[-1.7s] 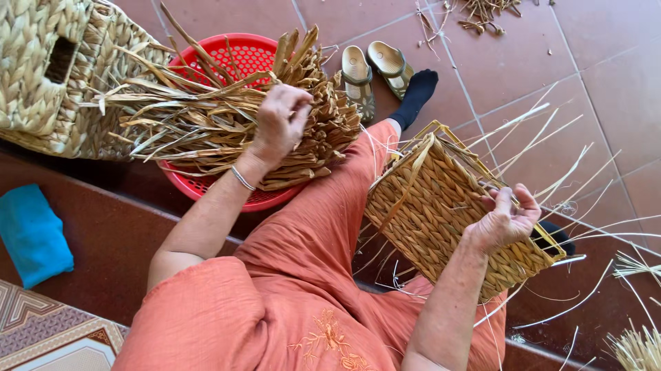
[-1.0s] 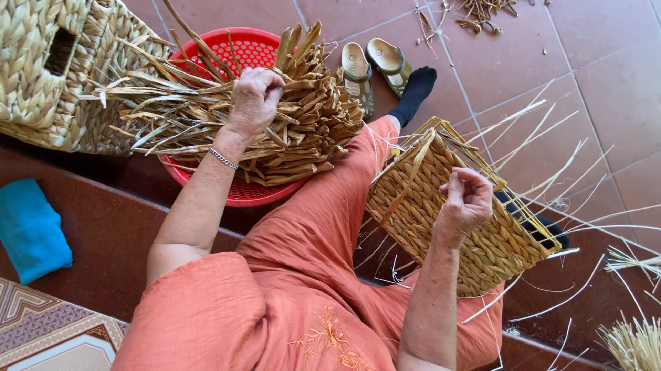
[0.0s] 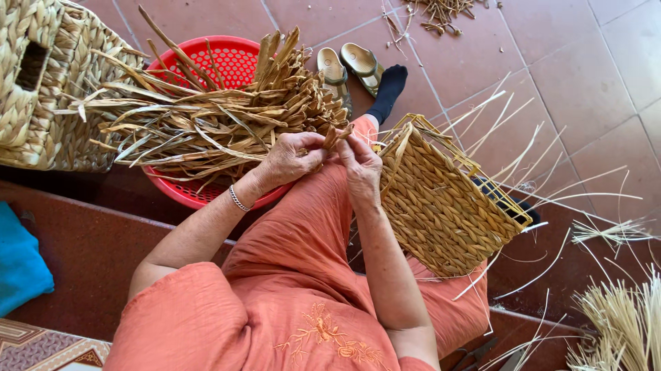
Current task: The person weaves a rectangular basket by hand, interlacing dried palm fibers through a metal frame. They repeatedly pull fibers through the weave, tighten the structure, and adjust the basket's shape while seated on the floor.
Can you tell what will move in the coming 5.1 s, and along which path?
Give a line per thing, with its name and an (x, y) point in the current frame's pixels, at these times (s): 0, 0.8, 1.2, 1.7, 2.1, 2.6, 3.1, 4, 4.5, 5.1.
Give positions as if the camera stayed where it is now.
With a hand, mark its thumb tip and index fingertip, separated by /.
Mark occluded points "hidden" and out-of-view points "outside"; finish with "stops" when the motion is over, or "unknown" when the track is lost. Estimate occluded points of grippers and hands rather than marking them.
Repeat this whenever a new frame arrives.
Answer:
partly woven basket on yellow wire frame: (446, 200) (446, 200) (446, 200) (435, 192) (436, 191) (437, 190) (433, 194) stops
dried brown fiber strand: (279, 126) (334, 169) (575, 274) (496, 192) (484, 176) (484, 177) (467, 198) (441, 188) hidden hidden
left hand: (323, 150)/(332, 143) (267, 120)/(269, 105) (340, 131)/(343, 128) (392, 142)/(407, 136) (389, 139)/(406, 134) (400, 139)/(410, 128) (421, 122)/(428, 121) (424, 132)/(418, 127) (423, 121)/(434, 106) (429, 132)/(430, 128)
right hand: (341, 142)/(338, 128) (433, 158)/(422, 154) outside (441, 137)/(443, 135) (417, 121)/(422, 124) (413, 126)/(418, 123) (415, 144)/(442, 119) (439, 137)/(442, 141) (437, 149)/(444, 149) (432, 160)/(437, 157)

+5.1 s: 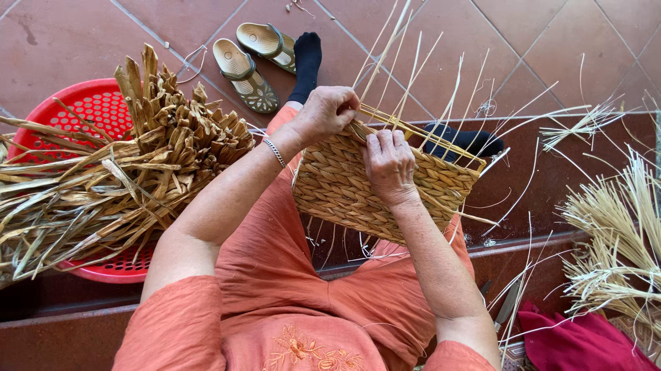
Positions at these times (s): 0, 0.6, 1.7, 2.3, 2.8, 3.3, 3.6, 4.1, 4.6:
left hand: (354, 112)/(354, 107) (352, 121)/(362, 109) (361, 107)/(359, 96) (368, 115)/(376, 114) (371, 150)/(362, 132) (362, 129)/(365, 125) (371, 111)/(374, 93) (211, 115)/(208, 110) (165, 139)/(166, 135)
right hand: (368, 142)/(372, 137) (377, 115)/(380, 117) (374, 135)/(388, 131) (387, 137)/(387, 137) (396, 126)/(396, 119) (382, 129)/(399, 138) (394, 142)/(408, 151) (448, 149)/(461, 157) (445, 148)/(450, 148)

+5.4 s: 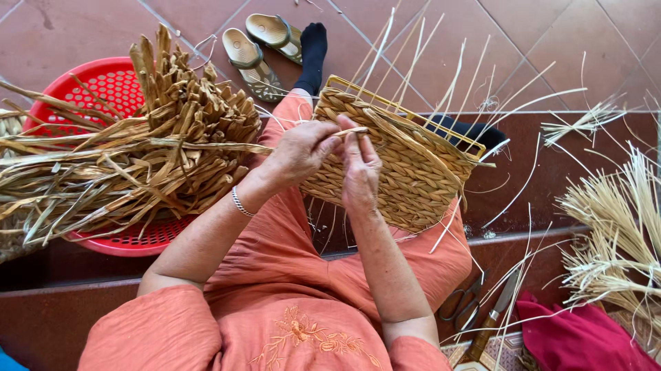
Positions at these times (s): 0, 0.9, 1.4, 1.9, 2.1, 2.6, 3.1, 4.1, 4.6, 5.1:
dried brown fiber strand: (248, 148) (397, 181) (423, 175) (449, 169) (444, 167) (443, 168) hidden hidden hidden hidden
left hand: (336, 140)/(340, 130) (290, 202)/(278, 206) (343, 126)/(345, 118) (364, 110)/(364, 106) (358, 123)/(360, 116) (369, 103)/(368, 100) (386, 100)/(388, 98) (397, 115)/(392, 109) (390, 118)/(395, 110) (383, 110)/(383, 101)
right hand: (352, 137)/(346, 122) (545, 154)/(536, 148) (634, 144)/(626, 137) (382, 110)/(394, 117) (377, 114)/(383, 116) (380, 112)/(387, 109) (397, 130)/(398, 124) (417, 122)/(416, 125) (415, 126)/(415, 129) (396, 130)/(414, 140)

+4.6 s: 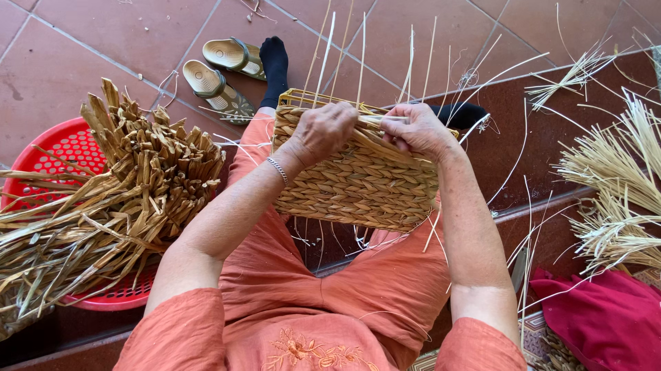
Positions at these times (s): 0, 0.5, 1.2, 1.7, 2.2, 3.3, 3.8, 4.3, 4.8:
left hand: (352, 121)/(354, 112) (344, 113)/(341, 105) (353, 113)/(361, 109) (361, 137)/(353, 123) (348, 128)/(350, 122) (346, 131)/(365, 115) (351, 138)/(364, 123) (346, 128)/(354, 119) (346, 138)/(360, 106)
right hand: (381, 123)/(382, 125) (363, 130)/(385, 136) (385, 138)/(390, 134) (384, 118)/(389, 115) (364, 120)/(381, 116) (416, 159)/(416, 149) (416, 124)/(411, 115) (364, 134)/(363, 122) (365, 130)/(367, 120)

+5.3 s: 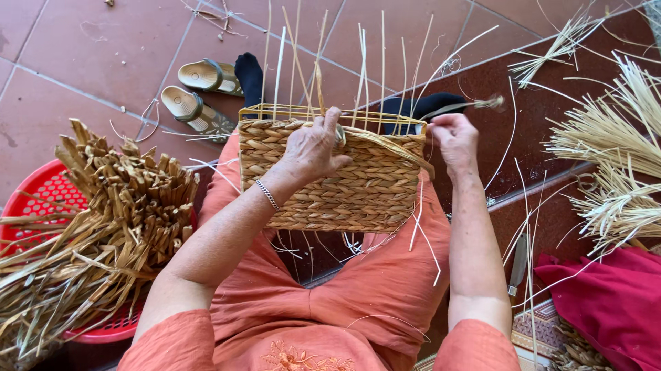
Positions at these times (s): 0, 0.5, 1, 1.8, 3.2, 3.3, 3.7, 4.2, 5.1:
partly woven basket on yellow wire frame: (330, 171) (331, 170) (340, 161) (337, 163) (338, 163) (337, 164) (339, 159) (338, 163) (335, 166)
left hand: (342, 158)/(333, 112) (329, 139)/(323, 128) (329, 137)/(329, 122) (334, 143)/(336, 125) (342, 120)/(342, 115) (341, 125)/(345, 125) (344, 130)/(350, 115) (346, 127)/(351, 113) (348, 117)/(344, 112)
right hand: (433, 124)/(433, 119) (379, 137)/(367, 136) (369, 123)/(341, 119) (341, 134)/(337, 136) (386, 129)/(390, 119) (387, 131)/(393, 121) (398, 116)/(392, 110) (389, 130)/(382, 116) (463, 153)/(457, 144)

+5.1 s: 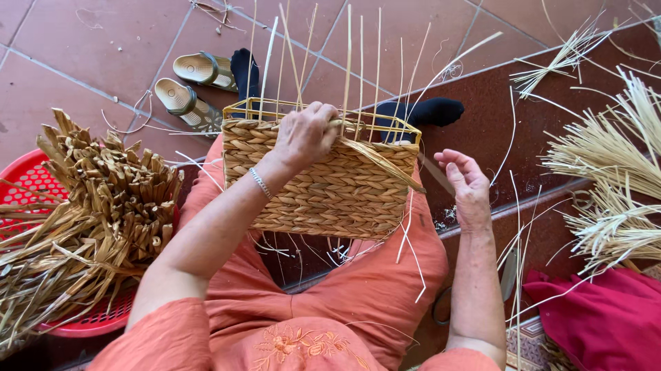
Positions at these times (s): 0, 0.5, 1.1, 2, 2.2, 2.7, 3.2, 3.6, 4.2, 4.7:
left hand: (334, 121)/(330, 116) (308, 116)/(316, 108) (313, 131)/(313, 120) (315, 127)/(319, 119) (344, 122)/(344, 119) (338, 146)/(348, 130) (342, 137)/(342, 129) (341, 122)/(337, 112) (350, 138)/(359, 129) (367, 133)/(364, 126)
right hand: (450, 164)/(446, 154) (389, 164)/(384, 158) (366, 134)/(371, 131) (384, 144)/(393, 143) (363, 167)/(370, 154) (371, 126)/(367, 119) (365, 135)/(378, 135) (366, 146)/(378, 145) (383, 149)/(383, 141) (387, 139)/(386, 138)

